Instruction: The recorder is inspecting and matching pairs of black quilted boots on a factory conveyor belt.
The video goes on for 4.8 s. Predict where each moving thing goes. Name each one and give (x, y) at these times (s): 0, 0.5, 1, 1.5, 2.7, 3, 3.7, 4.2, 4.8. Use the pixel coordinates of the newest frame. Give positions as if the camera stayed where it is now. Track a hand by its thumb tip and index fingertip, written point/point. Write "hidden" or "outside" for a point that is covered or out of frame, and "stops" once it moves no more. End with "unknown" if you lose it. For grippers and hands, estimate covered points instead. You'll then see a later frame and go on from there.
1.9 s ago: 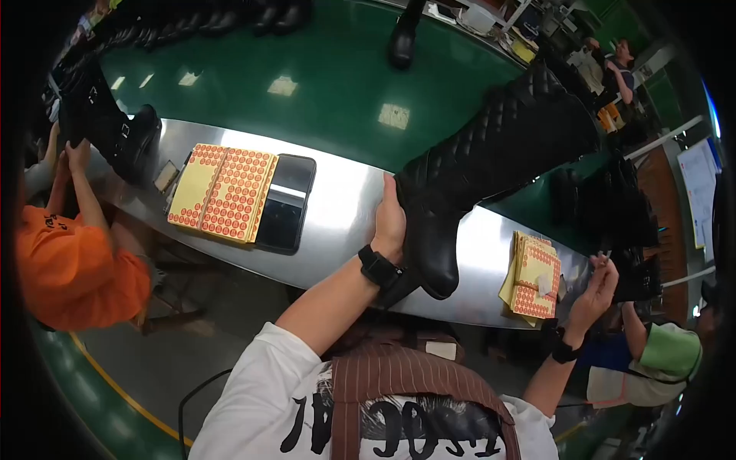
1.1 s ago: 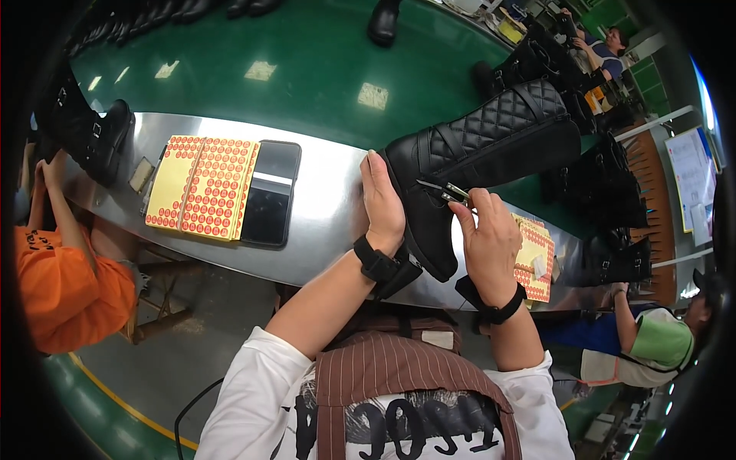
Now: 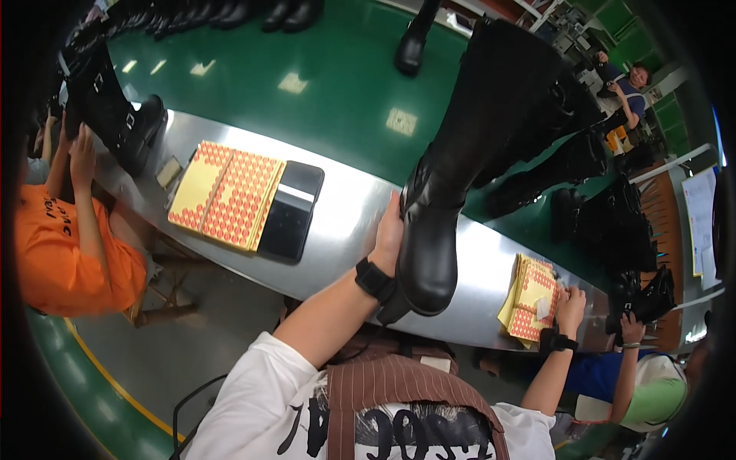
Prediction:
black quilted boot: (471, 138) (502, 99) (469, 16) (433, 20) stops
pair of black buckled boots: hidden hidden (528, 120) (528, 120) (409, 20) (302, 36) (292, 29) stops
left hand: (390, 193)/(439, 203) (359, 159)/(405, 148) (360, 185)/(377, 190) (364, 191)/(377, 197) (371, 184)/(380, 191) (369, 185)/(378, 192) (364, 191)/(375, 195) (367, 195)/(380, 202) (362, 196)/(380, 203)
right hand: (566, 293)/(572, 288) (470, 250)/(441, 256) (457, 67)/(456, 76) (420, 75)/(424, 88) outside (285, 21)/(310, 11) (385, 71)/(409, 62) (385, 70)/(408, 64) (379, 72)/(402, 67)

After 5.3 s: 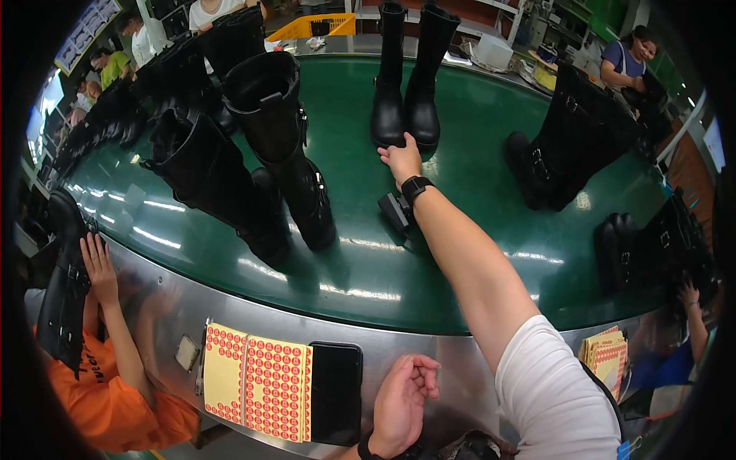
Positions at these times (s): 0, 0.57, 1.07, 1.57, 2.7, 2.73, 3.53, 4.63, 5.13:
black quilted boot: (552, 136) (552, 136) (552, 136) (550, 135) (439, 331) (423, 330) (379, 352) (390, 352) (513, 438)
black quilted boot: (587, 146) (587, 146) (587, 146) (575, 153) (623, 384) (623, 380) (656, 370) stops
left hand: (404, 362)/(431, 366) (403, 353)/(422, 357) (406, 339)/(418, 341) (405, 340)/(418, 343) (465, 417)/(474, 371) (458, 415)/(465, 374) (396, 420)/(407, 375) (433, 424)/(401, 382) outside
right hand: (385, 146)/(406, 133) (388, 169)/(387, 159) (586, 141)/(606, 128) (567, 107)/(579, 98) (649, 401)/(687, 349) (653, 394)/(689, 348) (586, 451)/(606, 432) (529, 372)/(528, 363) (598, 416)/(578, 405)

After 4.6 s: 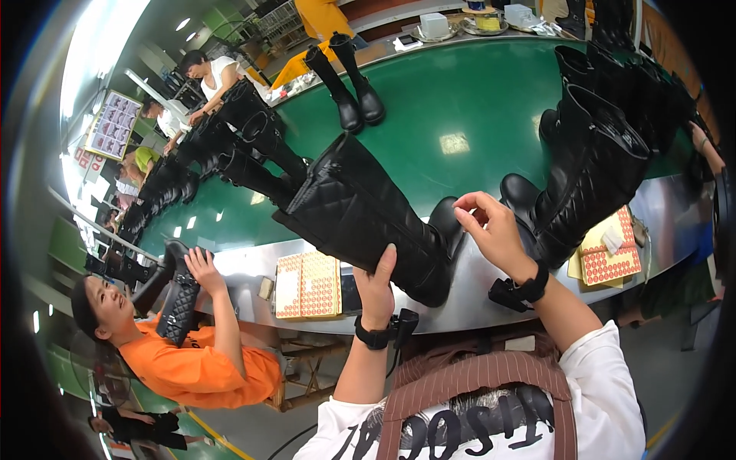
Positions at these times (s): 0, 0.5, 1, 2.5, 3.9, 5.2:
black quilted boot: (368, 224) (407, 225) (410, 222) (423, 257) (372, 228) (427, 197)
black quilted boot: (581, 184) (581, 184) (581, 184) (581, 184) (581, 184) (532, 194)
left hand: (385, 248)/(361, 224) (389, 222)/(369, 193) (389, 194)/(371, 195) (408, 366)/(399, 345) (443, 284)/(430, 267) (446, 273)/(413, 245)
right hand: (458, 213)/(458, 209) (408, 170)/(410, 176) (400, 171)/(414, 196) (457, 207)/(430, 170) (438, 205)/(446, 237) (507, 252)/(512, 230)

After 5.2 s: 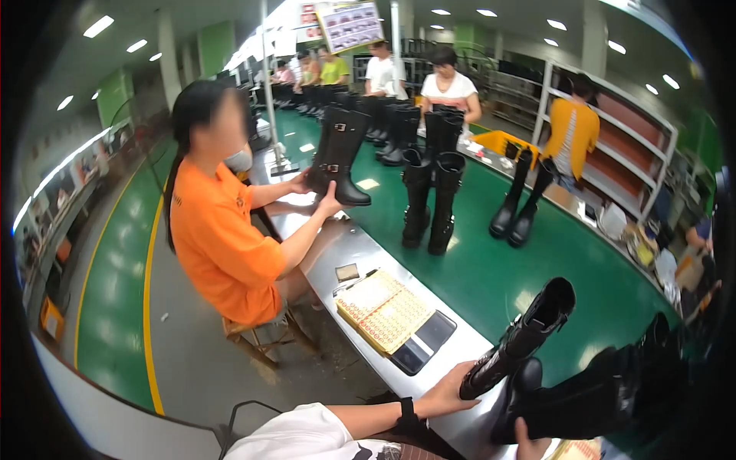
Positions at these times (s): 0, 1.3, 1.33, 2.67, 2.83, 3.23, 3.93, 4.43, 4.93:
black quilted boot: (515, 342) (492, 331) (489, 330) (477, 360) (476, 362) (477, 362) (466, 357) (468, 354) (462, 354)
black quilted boot: (575, 402) (576, 397) (574, 398) (564, 427) (563, 428) (564, 427) (559, 415) (558, 414) (597, 422)
left hand: (477, 399)/(478, 362) (470, 401)/(468, 367) (470, 401)/(467, 368) (483, 392)/(501, 394) (479, 392)/(499, 395) (476, 390)/(495, 391) (487, 387)/(498, 390) (488, 387)/(499, 389) (478, 391)/(488, 388)
right hand: (522, 422)/(537, 412) (506, 424)/(532, 411) (507, 424)/(529, 411) (542, 444)/(531, 424) (542, 442)/(529, 425) (541, 443)/(529, 422) (542, 423)/(529, 411) (543, 422)/(529, 412) (555, 438)/(556, 431)

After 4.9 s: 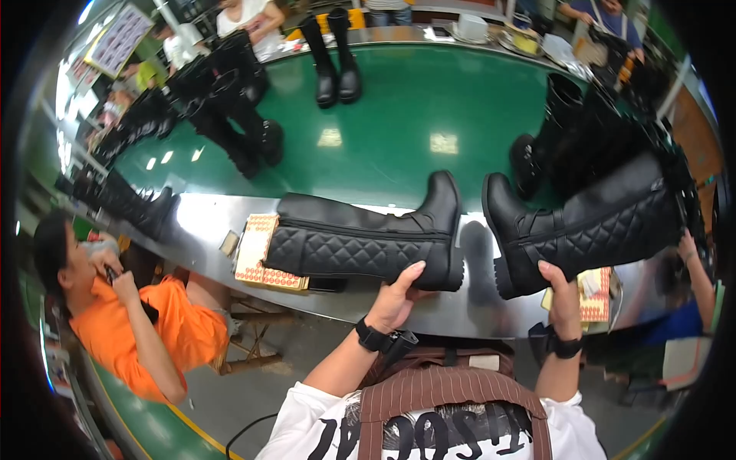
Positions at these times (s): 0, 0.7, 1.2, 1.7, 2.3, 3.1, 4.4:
black quilted boot: (374, 239) (368, 248) (339, 284) (369, 284) (444, 194) (421, 200) (427, 191)
left hand: (418, 264)/(430, 253) (415, 282)/(422, 258) (402, 324)/(397, 293) (404, 282)/(413, 254) (440, 277)/(413, 237) (433, 277)/(417, 250) (435, 272)/(410, 243)
right hand: (541, 264)/(538, 255) (501, 287)/(513, 249) (475, 224)/(484, 173) (453, 193)/(453, 166) (446, 204)/(438, 197) (437, 207)/(442, 193) (441, 203)/(443, 188)

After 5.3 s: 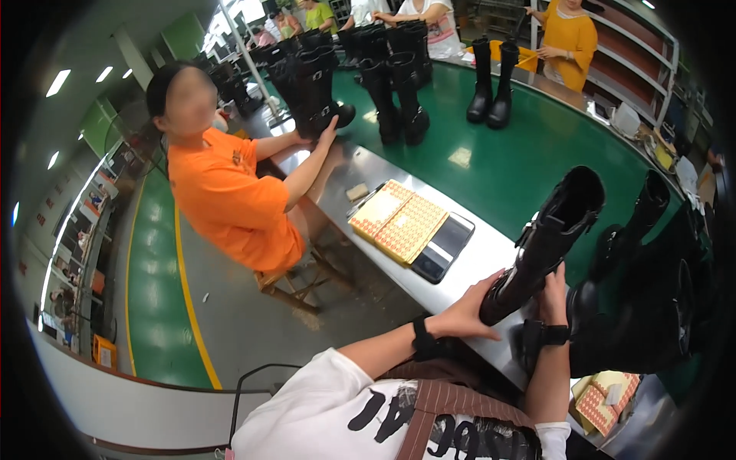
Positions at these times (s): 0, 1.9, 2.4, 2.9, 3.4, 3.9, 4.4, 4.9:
black quilted boot: (543, 247) (502, 212) (490, 244) (484, 257) (550, 226) (548, 205) (546, 207) (563, 246)
black quilted boot: (630, 328) (635, 331) (609, 345) (522, 329) (610, 270) (609, 245) (602, 244) (602, 273)
left hand: (497, 333)/(502, 273) (502, 286)/(501, 266) (506, 297)/(517, 287) (504, 309)/(517, 295) (495, 263)/(525, 280) (485, 261)/(512, 264) (488, 264)/(510, 262) (481, 279)/(522, 297)
right hand: (543, 262)/(549, 249) (566, 368)/(578, 377) (543, 342)/(558, 325) (576, 328)/(566, 310) (584, 331)/(566, 312) (594, 333)/(578, 312) (586, 331)/(574, 311) (563, 337)/(552, 317)

